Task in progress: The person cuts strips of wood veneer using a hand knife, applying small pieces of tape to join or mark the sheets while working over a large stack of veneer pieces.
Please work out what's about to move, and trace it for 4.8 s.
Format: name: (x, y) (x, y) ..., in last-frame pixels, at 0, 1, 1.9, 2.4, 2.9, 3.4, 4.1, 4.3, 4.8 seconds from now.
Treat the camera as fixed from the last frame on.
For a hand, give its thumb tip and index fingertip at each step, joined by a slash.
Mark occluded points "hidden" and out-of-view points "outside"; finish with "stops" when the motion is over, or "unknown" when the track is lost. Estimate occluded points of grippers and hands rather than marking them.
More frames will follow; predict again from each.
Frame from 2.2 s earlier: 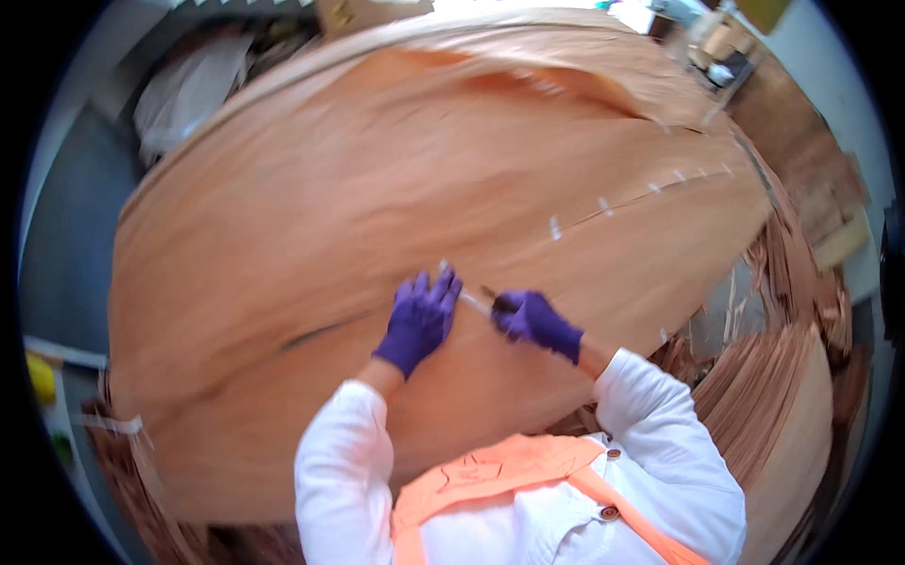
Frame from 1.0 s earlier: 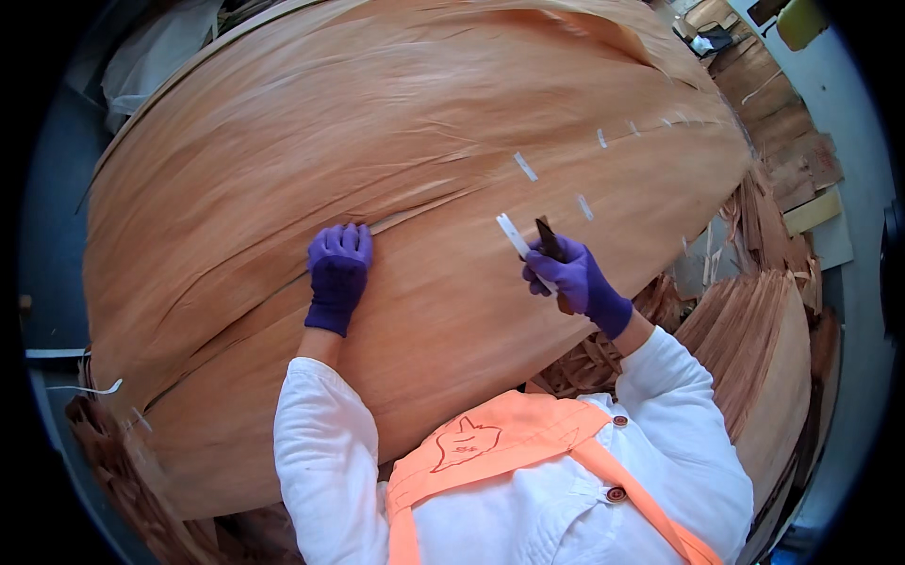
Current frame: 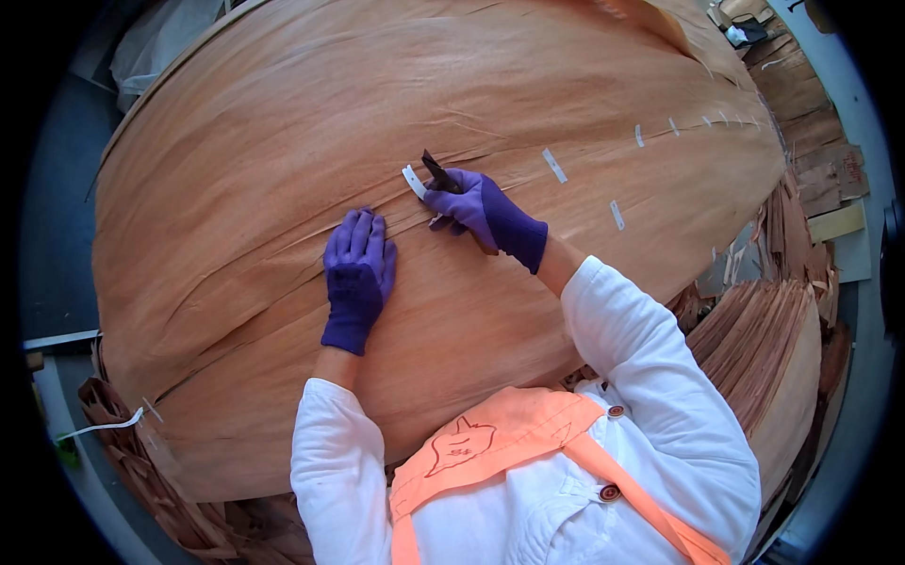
dark-bladed hand knife: (444, 181) (439, 237) (503, 219) (491, 315) (396, 320) (324, 284) (286, 287) (326, 287) (313, 323)
white perforated tape strip: (416, 184) (414, 238) (477, 235) (457, 309) (359, 317) (299, 300) (280, 302) (297, 309) (281, 305)
left hand: (390, 243)/(378, 219) (393, 240)/(398, 213) (407, 245)/(425, 224) (281, 320)/(252, 287) (281, 321)/(256, 291) (276, 327)/(251, 301) (282, 326)/(283, 291) (282, 326)/(292, 293) (278, 321)/(296, 296)
right hand: (424, 192)/(425, 195) (423, 247)/(427, 253) (489, 236)/(494, 238) (468, 327)/(466, 311) (375, 337)/(373, 317) (312, 308)/(315, 291) (287, 309)/(293, 300) (319, 311)/(326, 303) (294, 345)/(286, 318)

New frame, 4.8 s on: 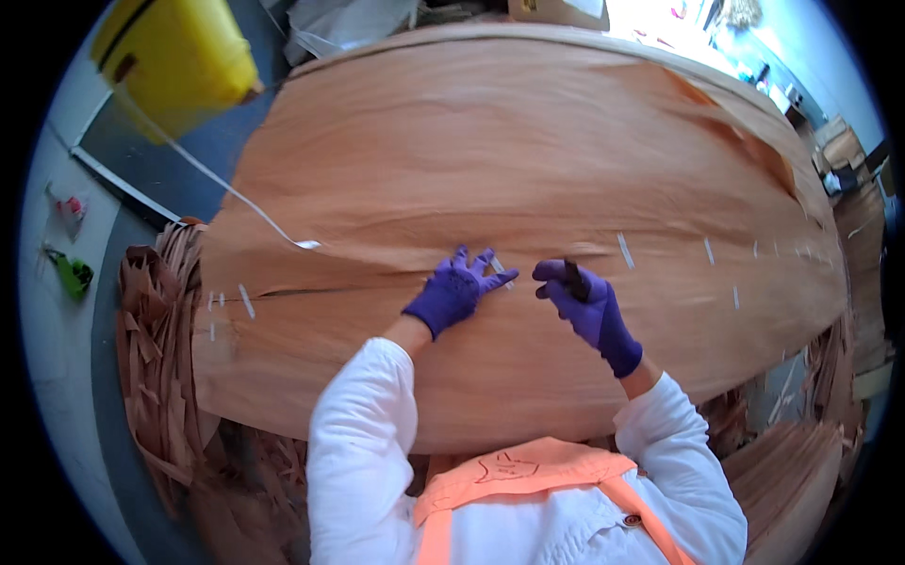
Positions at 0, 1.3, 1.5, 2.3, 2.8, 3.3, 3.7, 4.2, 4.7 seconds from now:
dark-bladed hand knife: (574, 278) (268, 254) (292, 264) (611, 333) (627, 297) (600, 263) (602, 263) (601, 265) (613, 297)
white perforated tape strip: (233, 191) (210, 198) (254, 235) (585, 325) (603, 303) (580, 281) (580, 283) (581, 290) (587, 295)
left hand: (478, 284)/(512, 270) (204, 213)/(228, 197) (221, 217)/(242, 201) (505, 268)/(507, 239) (549, 262)/(565, 247) (562, 256)/(567, 240) (563, 257)/(567, 244) (561, 257)/(577, 242) (559, 265)/(581, 256)
right hand: (548, 290)/(544, 268) (259, 264)/(257, 225) (269, 281)/(272, 278) (591, 329)/(579, 329) (610, 291)/(600, 296) (586, 266)/(578, 270) (586, 268)/(580, 273) (585, 270)/(581, 271) (595, 298)/(592, 305)

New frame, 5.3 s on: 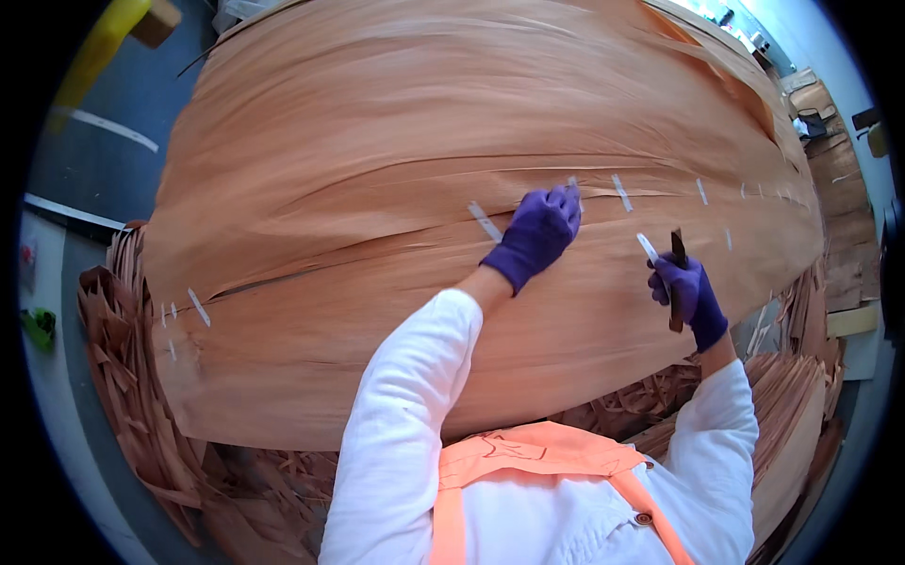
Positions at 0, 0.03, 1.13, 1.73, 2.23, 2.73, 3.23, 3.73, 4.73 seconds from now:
dark-bladed hand knife: (679, 257) (675, 267) (436, 303) (389, 243) (384, 259) (412, 294) (468, 318) (269, 268) (285, 277)
white perforated tape strip: (652, 254) (644, 262) (302, 320) (280, 261) (307, 279) (312, 300) (330, 341) (148, 305) (178, 315)
left hand: (556, 220)/(565, 200) (546, 228)/(552, 205) (339, 266)/(323, 227) (343, 273)/(337, 239) (355, 277)/(359, 244) (362, 286)/(368, 255) (338, 308)/(337, 276) (263, 311)/(258, 286) (277, 304)/(278, 276)
right hand: (656, 263)/(652, 267) (652, 271)/(647, 275) (409, 304)/(406, 309) (361, 245)/(361, 254) (362, 264)/(359, 269) (390, 305)/(394, 311) (441, 321)/(446, 329) (252, 277)/(259, 284) (275, 290)/(283, 298)

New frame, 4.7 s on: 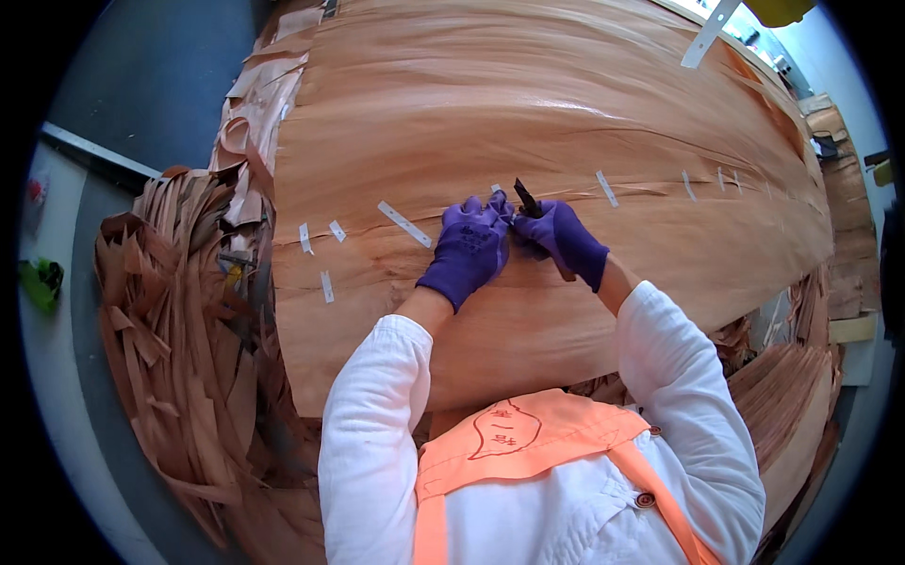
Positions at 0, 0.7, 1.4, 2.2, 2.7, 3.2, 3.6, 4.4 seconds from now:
dark-bladed hand knife: (530, 206) (592, 178) (556, 174) (722, 238) (722, 235) (717, 262) (743, 194) (737, 202)
large wood veneer sheet: (601, 162) (601, 162) (601, 162) (601, 162) (610, 161) (642, 161) (650, 153) (661, 145)
white perforated tape strip: (505, 206) (625, 187) (591, 185) (644, 199) (644, 199) (644, 199) hidden hidden
left hand: (504, 236)/(510, 206) (549, 231)/(551, 204) (549, 230)/(549, 203) (529, 200)/(519, 165) (475, 203)/(453, 176) (455, 222)/(440, 190) (486, 160)/(474, 130) (433, 253)/(412, 222)
right hand: (514, 219)/(518, 229) (579, 190)/(582, 191) (553, 187)/(568, 180) (721, 243)/(724, 233) (720, 239)/(726, 221) (717, 267)/(727, 246) (743, 202)/(750, 189) (741, 210)/(746, 187)

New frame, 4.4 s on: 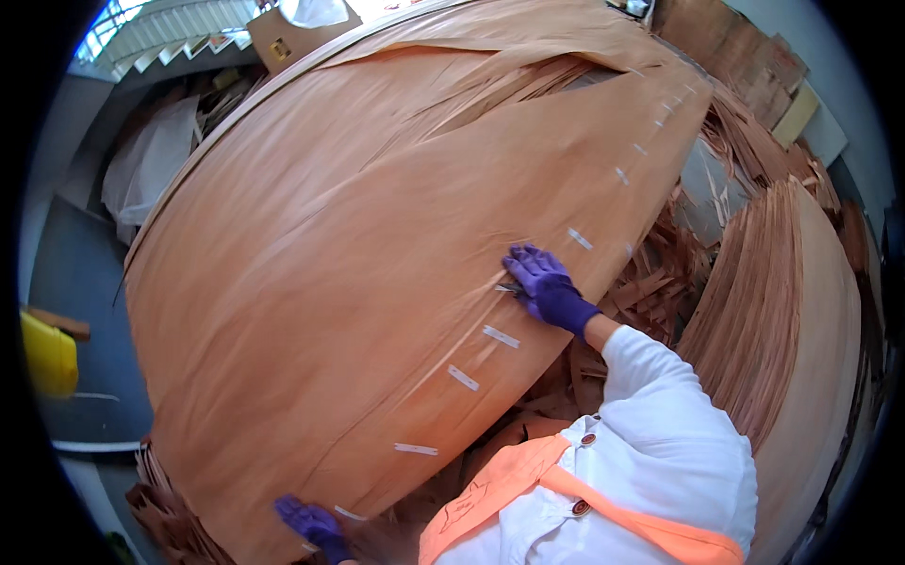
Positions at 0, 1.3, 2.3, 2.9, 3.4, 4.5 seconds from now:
dark-bladed hand knife: (511, 290) (600, 129) (695, 9) hidden hidden (724, 124)
large wood veneer sheet: (403, 290) (680, 135) stops
white perforated tape strip: hidden hidden outside hidden hidden (687, 86)
left hand: (307, 502)/(286, 492) (280, 331)/(261, 320) (630, 10)/outside (744, 70)/(714, 38) (775, 72)/(751, 34) (705, 52)/(699, 55)
right hand: (524, 290)/(515, 257) (592, 128)/(587, 110) (696, 6)/outside (698, 38)/(691, 29) (719, 26)/(704, 16) (716, 128)/(712, 124)

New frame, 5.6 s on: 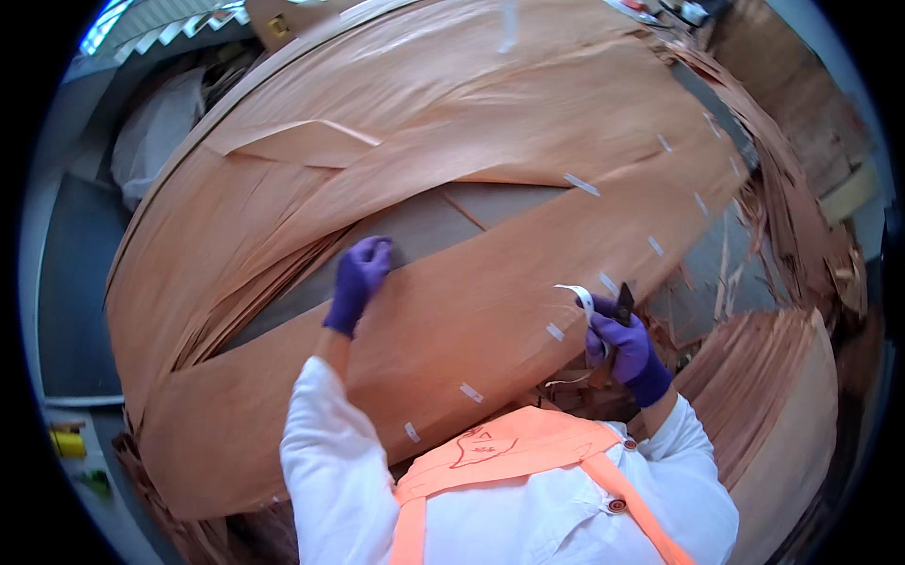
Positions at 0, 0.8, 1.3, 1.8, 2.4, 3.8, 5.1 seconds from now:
dark-bladed hand knife: (622, 309) (613, 296) (631, 291) (639, 294) (576, 269) (597, 237) (565, 179)
large wood veneer sheet: (438, 275) (433, 267) (453, 247) (445, 251) (444, 255) (437, 259) (437, 259)
white perforated tape strip: (585, 304) (578, 290) (596, 288) (605, 288) (540, 262) (567, 243) (550, 193)
left hand: (394, 238)/(394, 235) (393, 172)/(393, 150) (389, 199)/(380, 202) (313, 257)/(311, 251) (462, 263)/(453, 224) (483, 222)/(483, 190) (491, 204)/(497, 184)
right hand: (603, 315)/(588, 298) (593, 302)/(580, 293) (609, 297)/(597, 285) (618, 300)/(606, 285) (553, 274)/(538, 254) (576, 242)/(571, 251) (560, 191)/(565, 195)

